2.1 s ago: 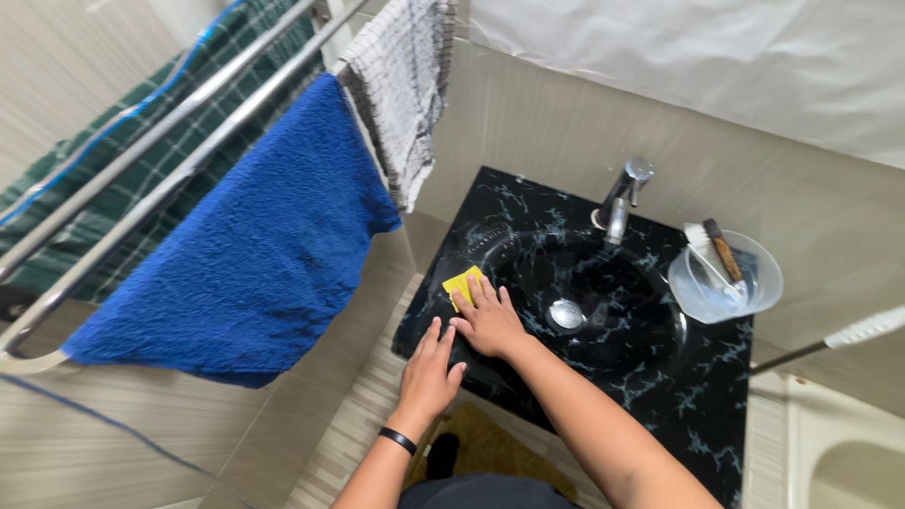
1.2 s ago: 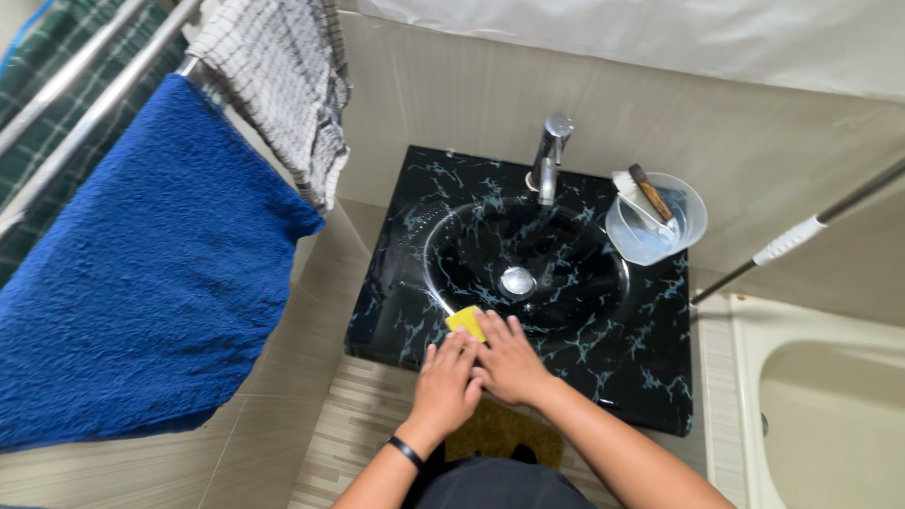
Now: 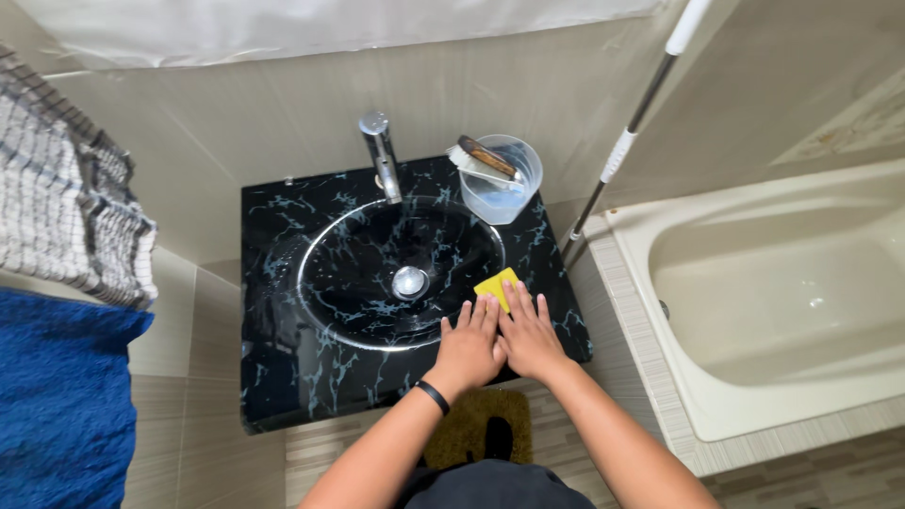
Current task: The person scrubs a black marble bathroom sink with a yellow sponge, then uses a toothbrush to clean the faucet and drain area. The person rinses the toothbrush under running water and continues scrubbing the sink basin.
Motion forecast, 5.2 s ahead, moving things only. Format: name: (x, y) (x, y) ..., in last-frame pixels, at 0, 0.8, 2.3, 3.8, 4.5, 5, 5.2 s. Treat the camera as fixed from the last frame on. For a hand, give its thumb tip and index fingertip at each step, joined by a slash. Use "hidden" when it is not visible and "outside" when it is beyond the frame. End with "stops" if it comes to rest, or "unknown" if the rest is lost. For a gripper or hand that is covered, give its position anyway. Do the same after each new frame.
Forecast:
yellow sponge: (498, 291) (543, 290) (500, 342) (354, 296) (368, 237) (428, 215) (445, 220)
left hand: (499, 345)/(492, 300) (540, 341)/(534, 297) (524, 414)/(498, 355) (363, 366)/(343, 316) (371, 289)/(353, 248) (425, 263)/(415, 224) (442, 264)/(433, 226)
right hand: (501, 340)/(494, 297) (542, 335)/(539, 295) (517, 398)/(498, 351) (351, 340)/(352, 296) (370, 284)/(360, 245) (426, 260)/(424, 221) (446, 261)/(442, 225)

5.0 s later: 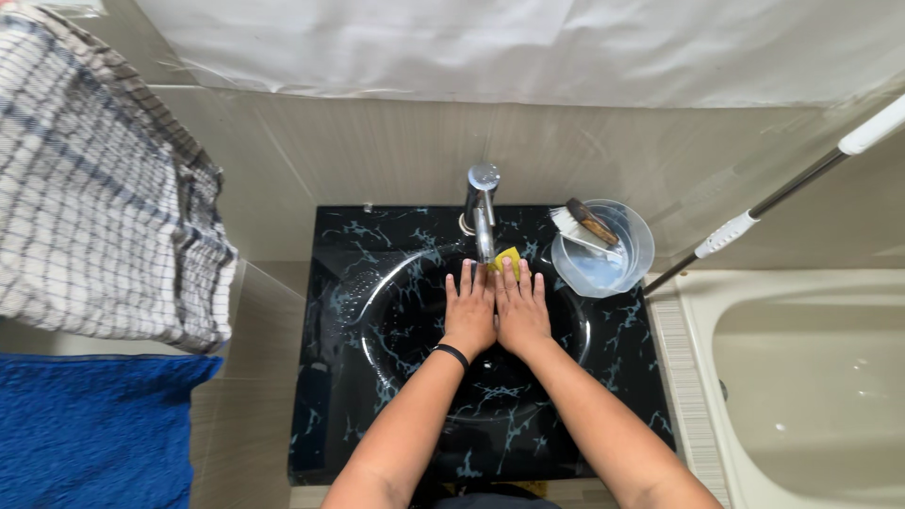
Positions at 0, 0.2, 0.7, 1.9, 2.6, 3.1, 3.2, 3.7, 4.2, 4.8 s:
yellow sponge: (506, 264) (523, 272) (550, 321) (495, 325) (437, 302) (417, 290) (433, 274) (519, 308) (419, 324) (379, 301)
left hand: (495, 317)/(489, 271) (513, 320)/(509, 276) (541, 361)/(542, 334) (482, 383)/(467, 383) (425, 363)/(419, 328) (420, 342)/(416, 302) (424, 342)/(422, 297) (478, 353)/(484, 315) (416, 356)/(419, 327) (381, 345)/(379, 304)
right hand: (497, 315)/(500, 270) (518, 318)/(519, 277) (543, 363)/(547, 328) (483, 367)/(488, 333) (428, 338)/(428, 299) (421, 337)/(414, 299) (428, 316)/(425, 275) (503, 357)/(518, 314) (412, 364)/(409, 332) (387, 357)/(380, 310)

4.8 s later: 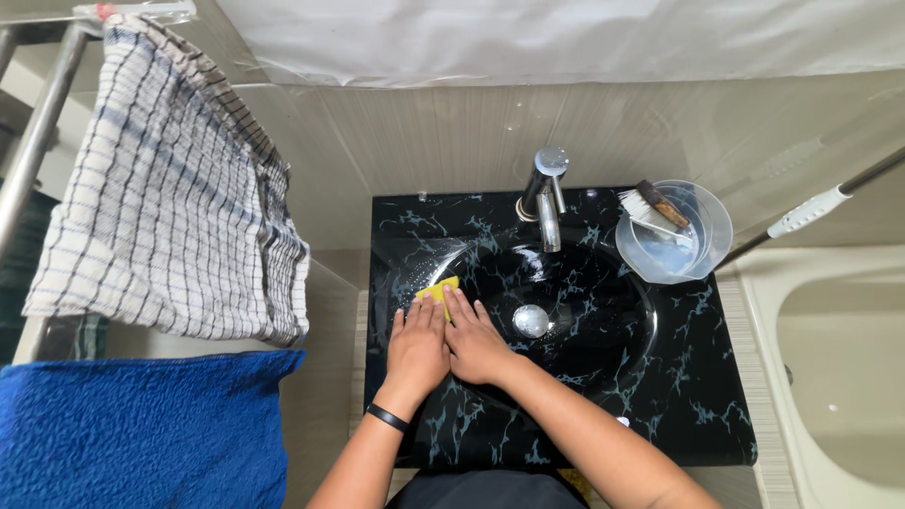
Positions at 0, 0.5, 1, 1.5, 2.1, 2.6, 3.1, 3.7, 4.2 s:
yellow sponge: (437, 297) (516, 241) (595, 273) (568, 343) (546, 335) (513, 340) (500, 292) (462, 304) (482, 341)
left hand: (441, 341)/(437, 301) (516, 286)/(521, 245) (579, 317)/(594, 278) (555, 373)/(557, 369) (541, 367)/(541, 349) (515, 373)/(507, 355) (492, 316)/(498, 290) (455, 343)/(457, 305) (486, 377)/(477, 346)
right hand: (447, 353)/(437, 307) (515, 290)/(518, 246) (578, 329)/(593, 277) (549, 390)/(556, 361) (541, 382)/(546, 344) (506, 382)/(511, 350) (477, 339)/(492, 297) (453, 372)/(456, 309) (486, 411)/(479, 348)

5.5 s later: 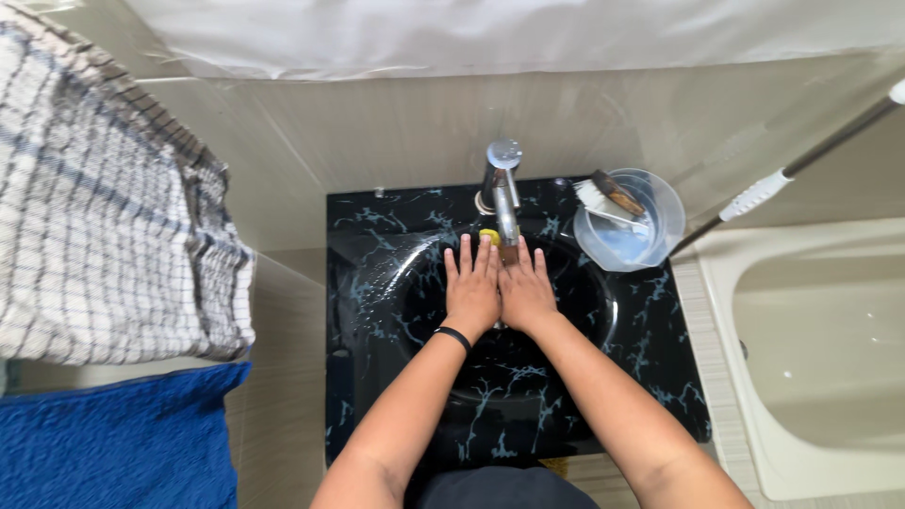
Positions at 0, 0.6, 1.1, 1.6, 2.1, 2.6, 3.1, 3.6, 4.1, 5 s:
yellow sponge: (491, 240) (439, 230) (460, 195) (436, 215) (404, 225) (379, 219) (370, 239) (364, 262) (359, 317) (402, 238)
left hand: (497, 286)/(492, 245) (438, 271)/(432, 233) (450, 227)/(449, 196) (432, 252)/(427, 221) (410, 256)/(398, 231) (396, 268)/(373, 227) (386, 284)/(365, 246) (384, 305)/(360, 269) (390, 367)/(357, 330) (414, 290)/(396, 243)
right hand: (499, 293)/(498, 251) (447, 287)/(442, 237) (455, 255)/(459, 199) (443, 289)/(437, 224) (418, 300)/(406, 234) (417, 301)/(381, 227) (401, 302)/(373, 246) (395, 321)/(368, 271) (391, 374)/(361, 327) (418, 303)/(404, 246)

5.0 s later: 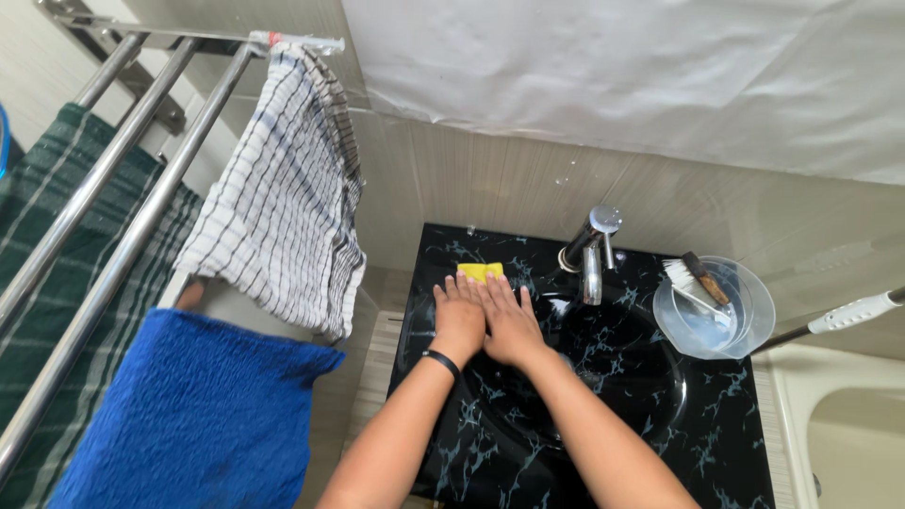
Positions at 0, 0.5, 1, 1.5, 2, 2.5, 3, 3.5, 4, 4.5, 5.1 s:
yellow sponge: (479, 274) (528, 254) (581, 279) (604, 259) (613, 294) (654, 352) (712, 378) (720, 389) (697, 440) (561, 431) (560, 464)
left hand: (479, 325)/(472, 279) (516, 286)/(516, 255) (559, 332)/(563, 289) (574, 304)/(588, 273) (586, 334)/(602, 301) (639, 392)/(645, 357) (690, 424)/(698, 389) (687, 433)/(707, 403) (661, 488)/(684, 454) (547, 467)/(550, 434) outside/(545, 475)
right hand: (484, 337)/(481, 282) (520, 305)/(528, 258) (564, 340)/(578, 292) (585, 281)/(604, 261) (595, 344)/(611, 304) (645, 409)/(656, 366) (687, 436)/(707, 391) (691, 447)/(717, 388) (658, 500)/(694, 439) (549, 478)/(561, 434) outside/(556, 475)

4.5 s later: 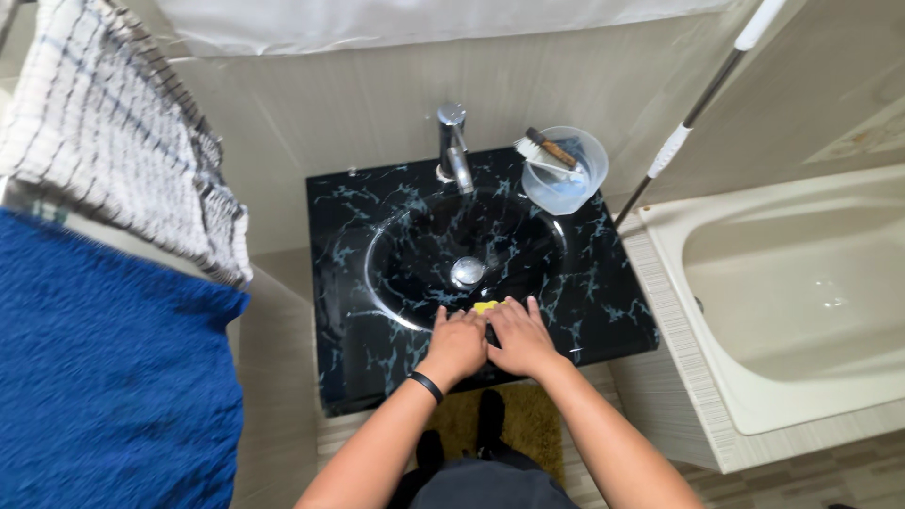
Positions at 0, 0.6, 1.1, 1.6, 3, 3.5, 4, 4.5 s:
yellow sponge: (486, 308) (488, 329) (442, 337) (370, 352) (553, 324) (605, 296) (594, 281) (519, 307)
left hand: (483, 340)/(480, 315) (475, 382)/(478, 341) (436, 383)/(445, 338) (377, 403)/(373, 355) (555, 378)/(558, 326) (608, 346)/(607, 293) (604, 337)/(595, 280) (515, 339)/(506, 314)
right hand: (485, 346)/(487, 310) (483, 392)/(487, 338) (445, 405)/(447, 345) (390, 414)/(375, 362) (563, 389)/(558, 333) (599, 359)/(610, 301) (592, 351)/(592, 289) (508, 358)/(507, 310)

